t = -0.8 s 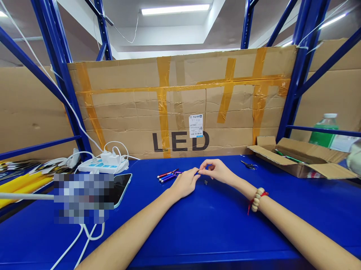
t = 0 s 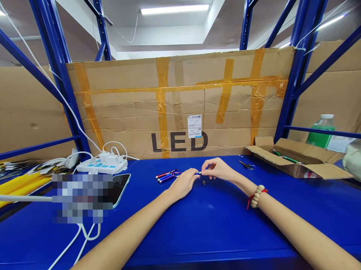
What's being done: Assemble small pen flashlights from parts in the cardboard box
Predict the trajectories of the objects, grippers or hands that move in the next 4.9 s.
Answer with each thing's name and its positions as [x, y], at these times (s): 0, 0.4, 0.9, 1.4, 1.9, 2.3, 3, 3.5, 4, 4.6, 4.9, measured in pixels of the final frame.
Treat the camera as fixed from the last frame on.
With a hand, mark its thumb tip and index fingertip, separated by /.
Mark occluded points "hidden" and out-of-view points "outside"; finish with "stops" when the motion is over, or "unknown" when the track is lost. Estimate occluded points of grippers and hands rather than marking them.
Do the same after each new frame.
right hand: [199, 173]/[202, 173] [199, 174]/[203, 180] stops

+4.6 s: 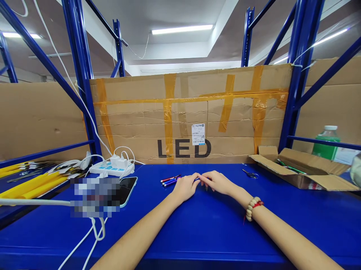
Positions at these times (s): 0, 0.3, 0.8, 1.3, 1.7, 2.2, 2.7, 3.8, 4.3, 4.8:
right hand: [198, 175]/[203, 186] [199, 175]/[204, 186] [198, 176]/[204, 186] [198, 177]/[203, 186] [198, 178]/[204, 186] [198, 177]/[203, 186] [198, 177]/[204, 186] [199, 175]/[205, 184] [199, 176]/[203, 180] [201, 177]/[199, 176]

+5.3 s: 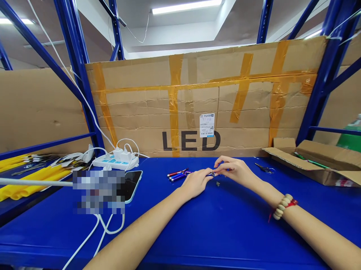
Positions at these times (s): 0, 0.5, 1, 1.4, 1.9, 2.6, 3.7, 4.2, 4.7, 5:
right hand: [216, 170]/[215, 175] [214, 175]/[216, 178] [214, 175]/[216, 174] [215, 176]/[219, 176] [215, 177]/[218, 182] [210, 177]/[217, 186] [209, 178]/[217, 186] [209, 177]/[217, 185] [213, 174]/[210, 167] [213, 172]/[211, 171]

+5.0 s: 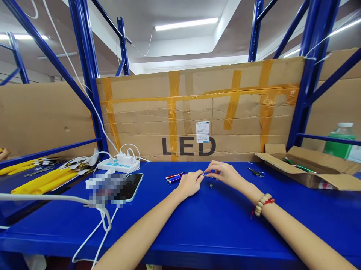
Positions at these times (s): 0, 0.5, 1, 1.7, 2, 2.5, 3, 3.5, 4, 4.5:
right hand: [207, 175]/[205, 174] [206, 174]/[207, 175] [206, 174]/[207, 176] [206, 173]/[206, 175] [206, 173]/[206, 175] [206, 175]/[206, 177] [206, 176]/[206, 176] [207, 176]/[207, 178] [206, 174]/[207, 176] [218, 167]/[219, 168]

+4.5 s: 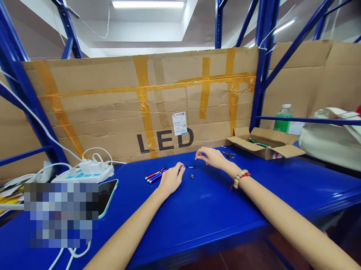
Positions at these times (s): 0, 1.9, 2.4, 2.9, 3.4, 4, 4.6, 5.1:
silver flashlight tube: hidden hidden hidden hidden hidden [211, 139] [185, 166] [189, 170]
left hand: [184, 167]/[185, 168] [184, 165]/[181, 170] [183, 163]/[180, 170] [182, 164]/[179, 170] [183, 163]/[180, 169] [182, 164]/[179, 167] [182, 166]/[185, 161] [173, 177]/[185, 169]
right hand: [197, 157]/[198, 157] [257, 158]/[259, 159] [248, 146]/[246, 144] [246, 151]/[242, 150] [257, 150]/[248, 150] [216, 142]/[214, 140] [190, 168]/[188, 167] [193, 169]/[190, 169]

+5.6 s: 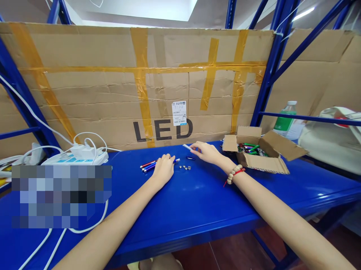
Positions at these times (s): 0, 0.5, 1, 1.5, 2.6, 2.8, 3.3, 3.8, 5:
silver flashlight tube: [187, 147] [187, 162] [187, 162] [187, 162] [187, 162] [187, 162] [187, 162] hidden [187, 161]
metal keychain clip: hidden hidden hidden hidden [243, 136] [236, 128] [188, 155] [180, 167] [180, 167]
right hand: [191, 151]/[190, 150] [190, 149]/[191, 151] [244, 143]/[241, 141] [240, 151]/[239, 150] [242, 139]/[244, 132] [237, 130]/[235, 125] [187, 151]/[186, 150] [175, 150]/[176, 154] [186, 160]/[188, 157]

